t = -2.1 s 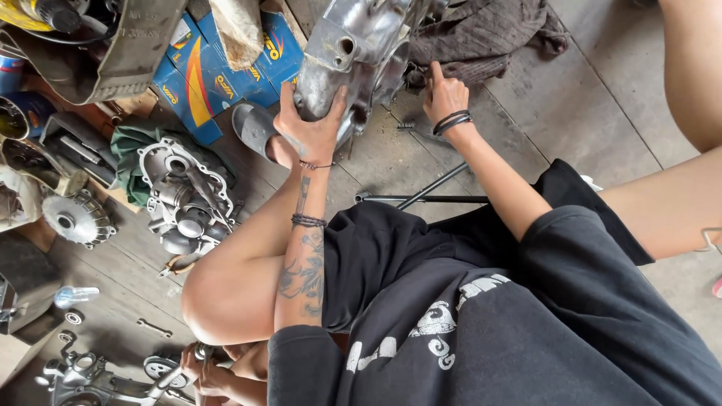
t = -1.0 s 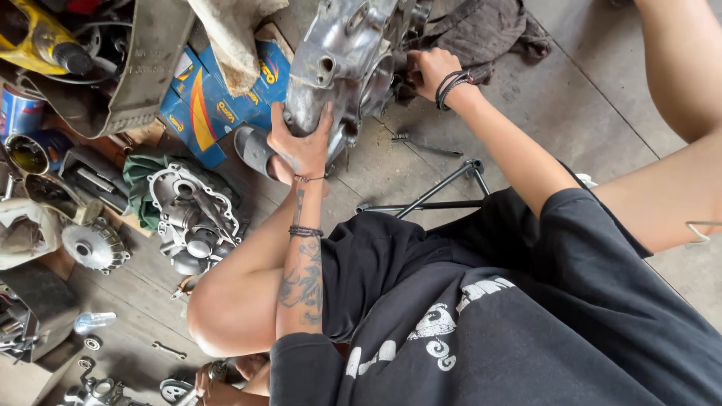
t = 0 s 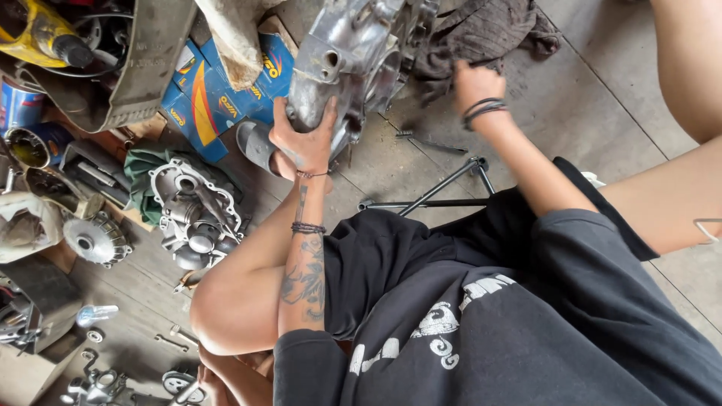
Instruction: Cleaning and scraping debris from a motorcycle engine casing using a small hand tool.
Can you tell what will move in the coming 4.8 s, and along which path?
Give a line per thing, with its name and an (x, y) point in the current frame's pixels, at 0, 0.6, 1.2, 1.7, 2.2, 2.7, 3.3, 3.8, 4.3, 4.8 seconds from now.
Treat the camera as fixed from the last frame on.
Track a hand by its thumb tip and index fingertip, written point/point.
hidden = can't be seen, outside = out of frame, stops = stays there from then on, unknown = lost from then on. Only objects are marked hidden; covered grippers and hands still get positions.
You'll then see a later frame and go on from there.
silver engine casing: (350, 63) (349, 70) (342, 75) stops
thin metal scraper tool: hidden hidden hidden hidden hidden (409, 75) (434, 76) (422, 59) hidden hidden
right hand: (461, 93)/(462, 73) (485, 55)/(489, 46) (450, 79)/(455, 76) (424, 83)/(422, 72) (428, 87)/(426, 75) (416, 74)/(414, 75) (432, 81)/(424, 80) (444, 72)/(421, 56) unknown

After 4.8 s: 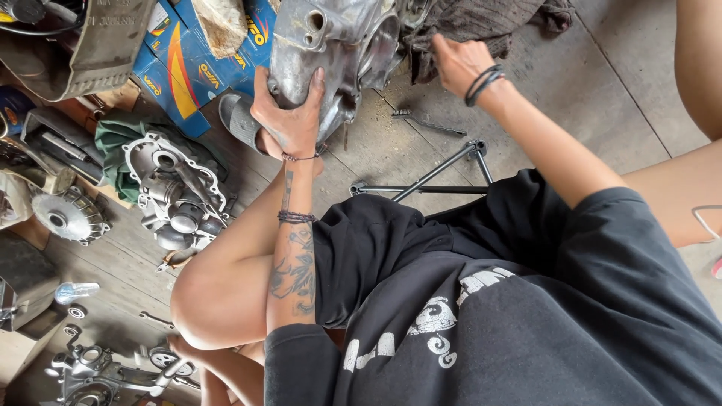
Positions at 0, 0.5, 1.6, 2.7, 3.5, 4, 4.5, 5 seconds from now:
silver engine casing: (336, 51) (340, 44) (348, 43) (346, 48) (337, 45) (340, 45) (341, 38) (335, 38)
thin metal scraper tool: hidden hidden hidden hidden hidden hidden (416, 75) (448, 32)
left hand: (321, 68)/(284, 90) (326, 72)/(285, 84) (332, 76)/(292, 93) (333, 81)/(287, 84) (327, 76)/(281, 82) (329, 73)/(287, 88) (319, 71)/(281, 89) (319, 68)/(280, 93)
right hand: (444, 52)/(440, 55) (429, 60)/(411, 39) (418, 56)/(413, 37) (416, 55)/(419, 56) (451, 67)/(454, 64) (422, 58)/(415, 45) (437, 84)/(427, 76) (437, 22)/(450, 27)

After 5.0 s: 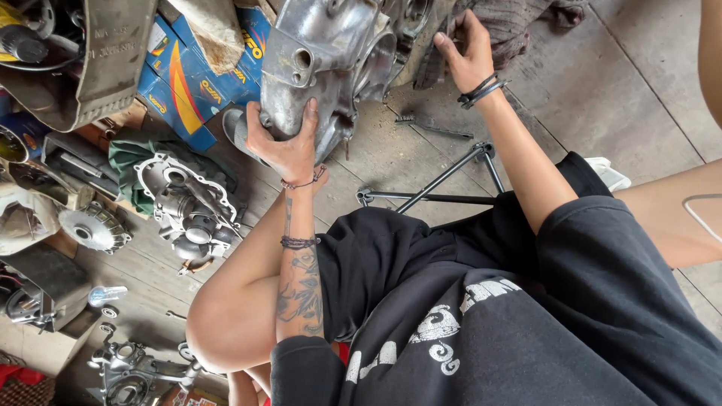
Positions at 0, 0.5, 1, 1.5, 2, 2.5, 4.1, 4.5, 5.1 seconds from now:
thin metal scraper tool: (449, 41) (430, 58) (432, 61) (437, 56) (432, 56) (421, 64) (452, 4) (451, 45) (450, 94)
small black wire brush: (434, 129) (434, 129) (434, 129) (434, 129) (434, 129) (434, 129) (434, 129) (434, 129) (420, 121)
left hand: (314, 99)/(277, 123) (315, 98)/(278, 122) (315, 99)/(277, 124) (312, 99)/(277, 123) (313, 102)/(275, 120) (315, 100)/(278, 123) (312, 95)/(273, 106) (316, 96)/(273, 101) (316, 97)/(277, 106)
right hand: (437, 32)/(452, 35) (430, 53)/(427, 55) (430, 55)/(426, 60) (431, 50)/(425, 52) (422, 48)/(415, 51) (427, 68)/(419, 64) (456, 1)/outside unknown

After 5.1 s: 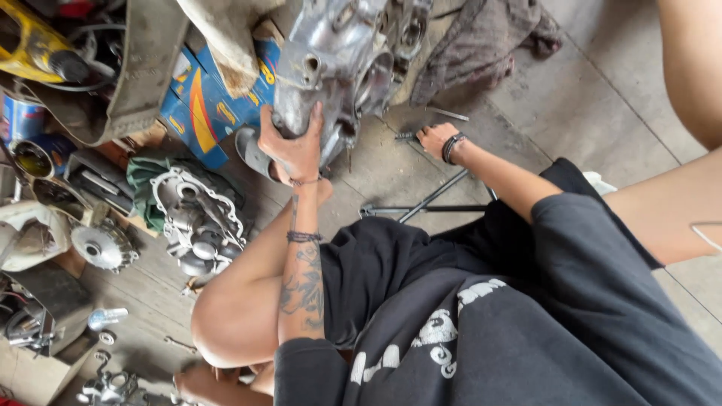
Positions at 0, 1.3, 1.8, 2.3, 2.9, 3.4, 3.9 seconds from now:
silver engine casing: (341, 70) (350, 63) (348, 66) (345, 67) (347, 63) (394, 54) (416, 45)
small black wire brush: (420, 138) (438, 68) (453, 7) (445, 33) (423, 57) outside outside
dark grey-brown rag: (485, 45) (485, 45) (485, 45) (485, 45) (485, 45) (556, 49) (586, 21)
left hand: (321, 102)/(287, 111) (326, 102)/(292, 113) (325, 102)/(293, 118) (325, 103)/(294, 120) (319, 100)/(283, 103) (373, 101)/(337, 113) (430, 132)/(426, 132)
right hand: (425, 153)/(427, 139) (451, 76)/(457, 72) (460, 30)/outside (442, 52)/(446, 53) (440, 73)/(443, 51) outside/(573, 7) (487, 5)/(485, 13)

